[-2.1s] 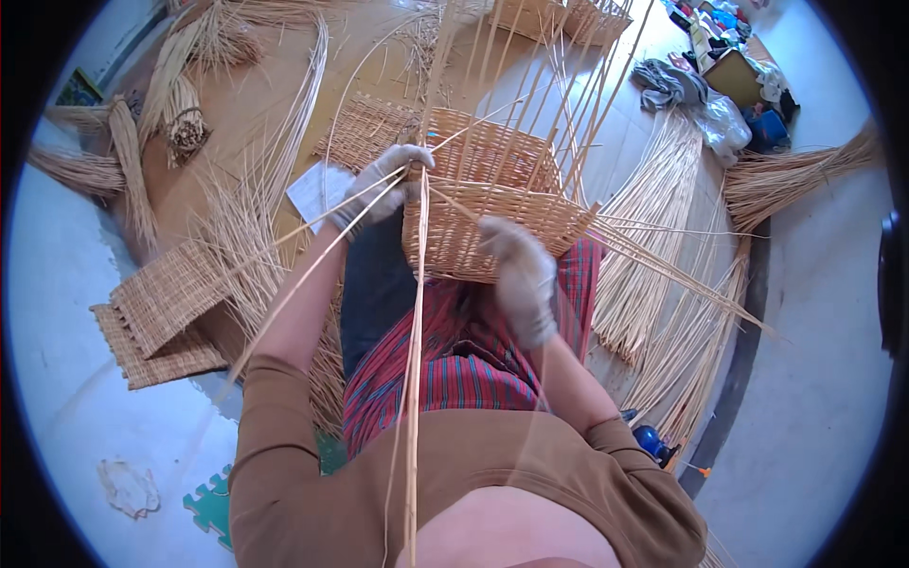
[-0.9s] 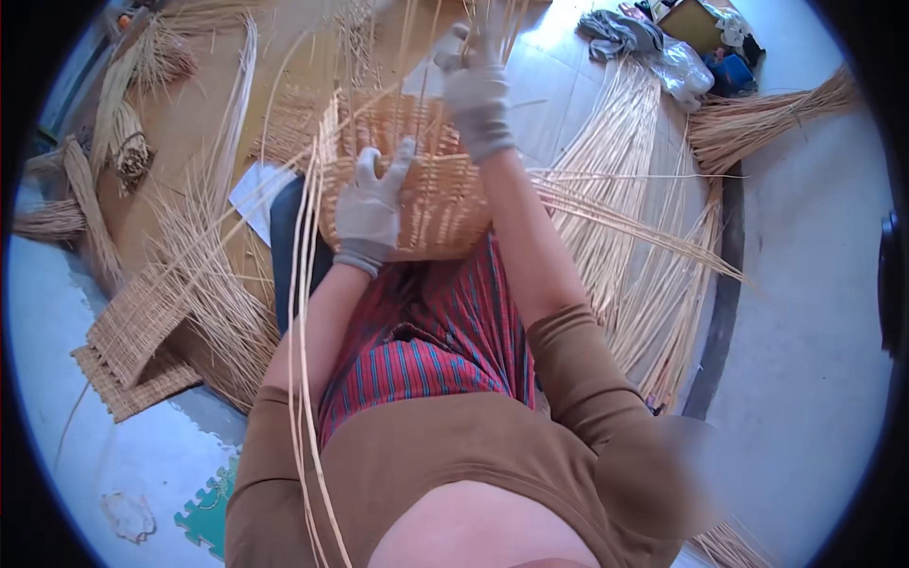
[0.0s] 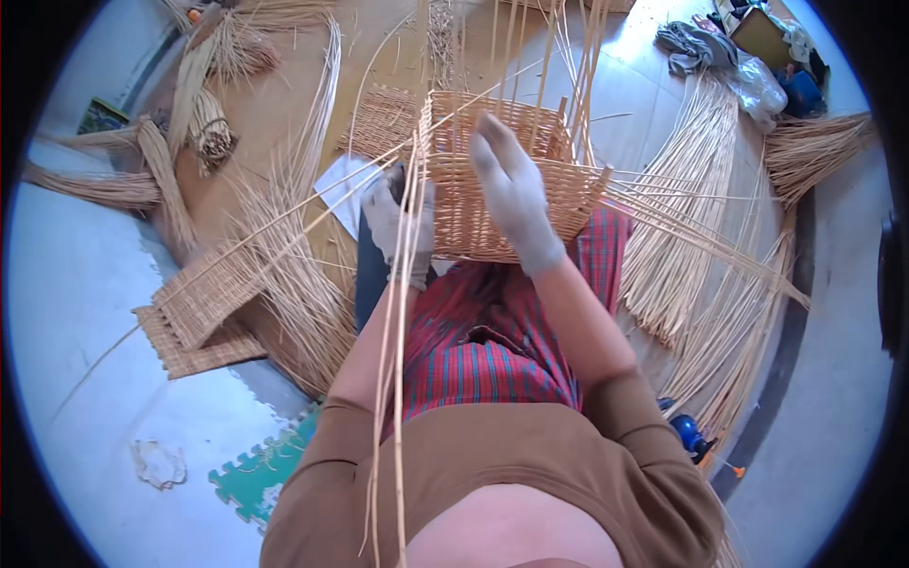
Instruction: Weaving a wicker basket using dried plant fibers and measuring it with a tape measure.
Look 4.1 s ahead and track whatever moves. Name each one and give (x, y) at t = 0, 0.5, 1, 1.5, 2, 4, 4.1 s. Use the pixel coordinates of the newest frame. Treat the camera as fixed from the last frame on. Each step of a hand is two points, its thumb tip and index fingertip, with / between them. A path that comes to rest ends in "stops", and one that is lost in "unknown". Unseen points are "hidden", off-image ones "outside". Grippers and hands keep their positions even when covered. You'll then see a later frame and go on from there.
left hand: (432, 185)/(410, 174) (398, 215)/(406, 204) (407, 186)/(362, 146) (464, 192)/(458, 134) (510, 155)/(504, 130) (404, 195)/(397, 181) (404, 192)/(397, 176)
right hand: (479, 141)/(484, 123) (392, 291)/(356, 282) (449, 167)/(440, 137) (483, 55)/(492, 23) (602, 160)/(601, 150) (383, 255)/(375, 233) (378, 257)/(370, 238)

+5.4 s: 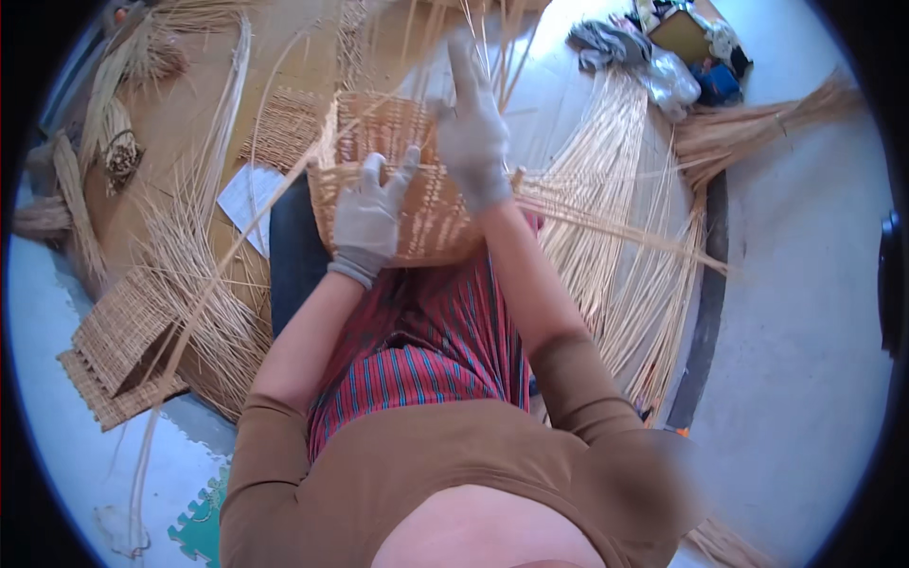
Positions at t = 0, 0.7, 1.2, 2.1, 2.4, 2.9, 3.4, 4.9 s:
left hand: (384, 201)/(412, 151) (469, 199)/(501, 170) (479, 147)/(486, 137) (327, 187)/(309, 160) (324, 184)/(311, 158) (339, 202)/(324, 180) (376, 188)/(394, 149) (331, 175)/(324, 155)
right hand: (446, 95)/(466, 48) (593, 177)/(592, 160) (498, 164)/(534, 136) (357, 76)/(370, 66) (371, 81)/(372, 59) (466, 147)/(436, 149) (513, 151)/(525, 135) (285, 237)/(285, 212)

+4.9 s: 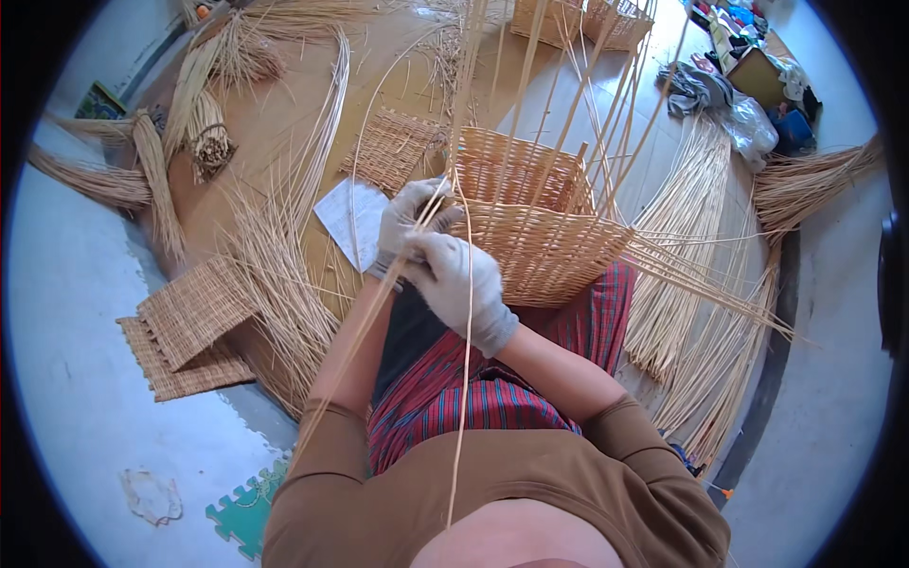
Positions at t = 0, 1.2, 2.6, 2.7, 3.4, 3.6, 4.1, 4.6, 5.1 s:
partly woven wicker basket: (528, 220) (514, 220) (512, 221) (508, 216) (523, 222) (521, 218) (517, 219) (526, 222) (518, 223)
left hand: (449, 211)/(444, 191) (446, 193)/(440, 184) (573, 235)/(601, 211) (576, 243)/(598, 219) (465, 211)/(450, 186) (471, 212)/(453, 189) (501, 199)/(456, 197) (492, 232)/(473, 217) (544, 226)/(572, 192)
right hand: (405, 267)/(408, 243) (536, 203)/(546, 166) (632, 219)/(651, 195) (626, 226)/(635, 202) (450, 295)/(446, 272) (466, 289)/(461, 273) (542, 160)/(558, 131) (603, 245)/(604, 230) (656, 237)/(658, 220)

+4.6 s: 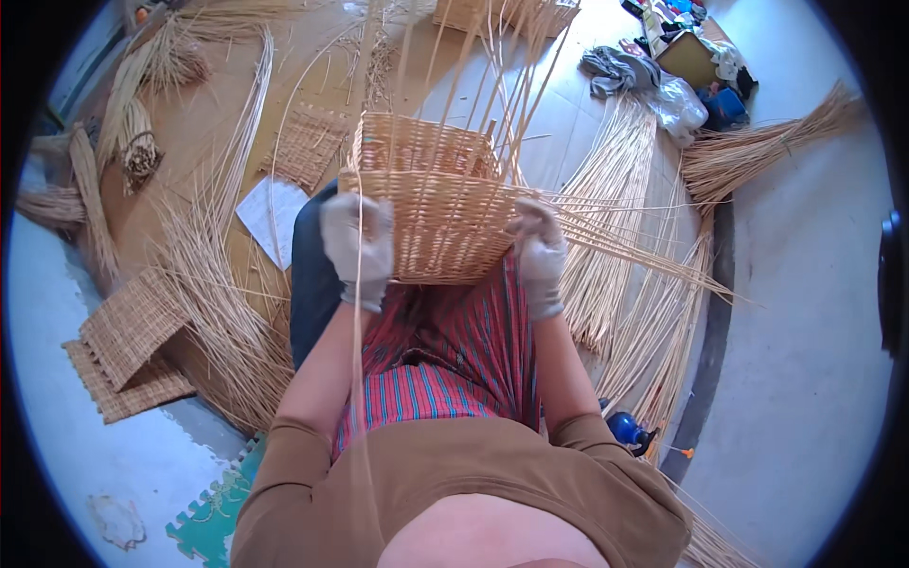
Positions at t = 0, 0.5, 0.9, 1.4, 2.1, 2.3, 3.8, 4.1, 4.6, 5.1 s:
partly woven wicker basket: (429, 199) (422, 202) (441, 198) (426, 198) (423, 200) (424, 200) (421, 192) (410, 198) stops
left hand: (395, 210)/(374, 197) (450, 202)/(477, 167) (362, 194)/(344, 178) (351, 192)/(358, 176) (374, 192)/(396, 164) (415, 204)/(440, 161) (403, 135)/(388, 97) (417, 137)/(411, 103) (576, 371)/(574, 374) (601, 410)/(589, 408)
right hand: (512, 216)/(512, 201) (568, 203)/(569, 187) (356, 228)/(354, 197) (401, 237)/(390, 216) (499, 176)/(498, 165) (499, 125)/(551, 88) (440, 132)/(463, 89) (434, 137)/(450, 105) (548, 326)/(553, 320) (476, 393)/(484, 389)

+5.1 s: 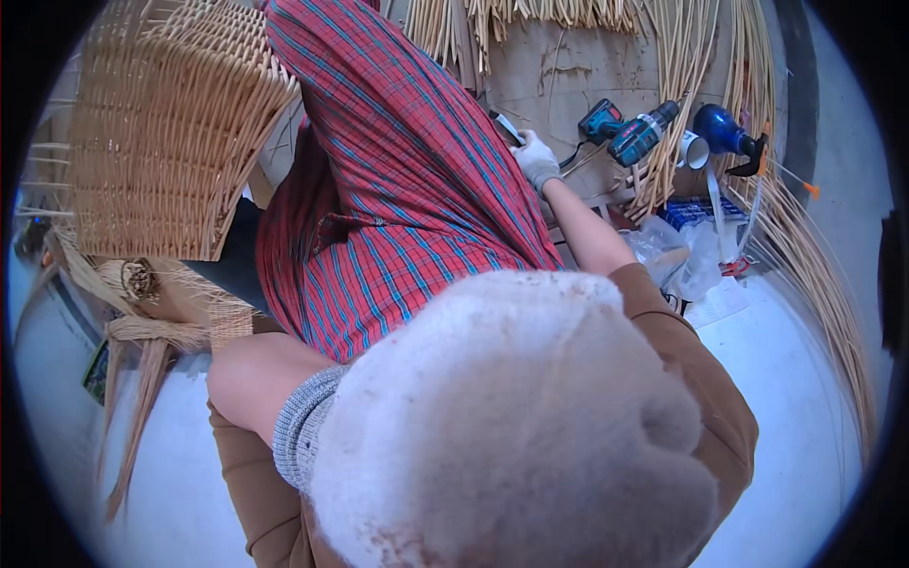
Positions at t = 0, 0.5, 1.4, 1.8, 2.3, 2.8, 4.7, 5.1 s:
partly woven wicker basket: (178, 135) (178, 135) (178, 135) (178, 135) (178, 135) (190, 86) (186, 149) (155, 167)
blue and white tape measure: hidden hidden (477, 39) (264, 182) (291, 139) (320, 165) (275, 179) hidden
left hand: (523, 342)/(514, 314) (582, 338)/(555, 323) (453, 139)/(415, 93) (188, 213)/(197, 211) (126, 193)/(114, 184) (110, 79)/(88, 65) (127, 54)/(102, 52) (79, 245)/(69, 240)
right hand: (511, 148)/(521, 134) (484, 155)/(483, 151) (469, 22)/(458, 13) (267, 182)/(267, 137) (244, 119)/(279, 121) (289, 130)/(329, 142) (236, 144)/(223, 143) unknown

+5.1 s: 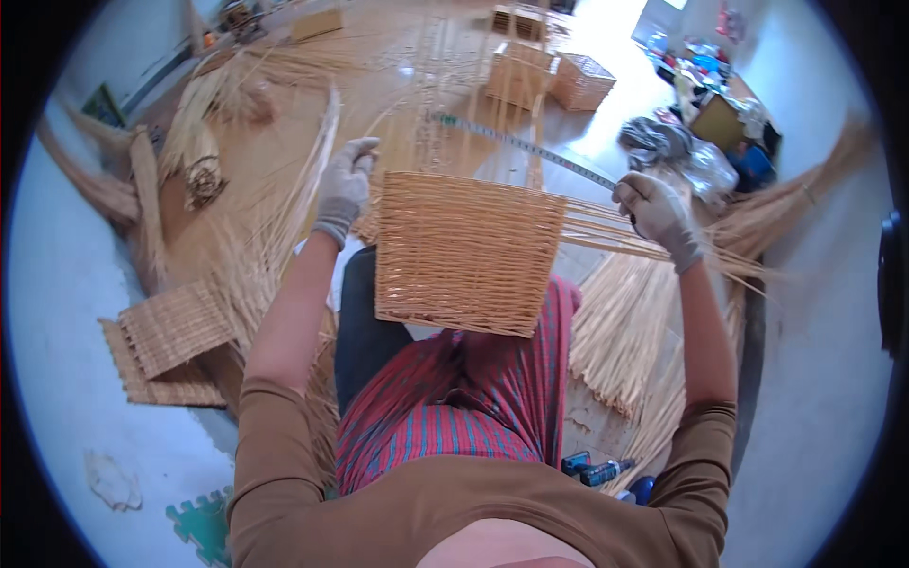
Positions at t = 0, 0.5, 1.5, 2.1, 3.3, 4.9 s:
blue and white tape measure: (638, 216) (577, 194) (619, 193) (429, 373) (433, 364) (484, 355)
left hand: (371, 155)/(378, 141) (385, 168)/(386, 165) (368, 171)/(362, 153) (434, 316)/(444, 326) (436, 319)/(447, 323) (479, 319)/(489, 322)
right hand: (621, 193)/(617, 201) (554, 177)/(557, 188) (592, 178)/(591, 183) (476, 172)/(466, 168) (459, 146)/(450, 148) (525, 154)/(525, 141)

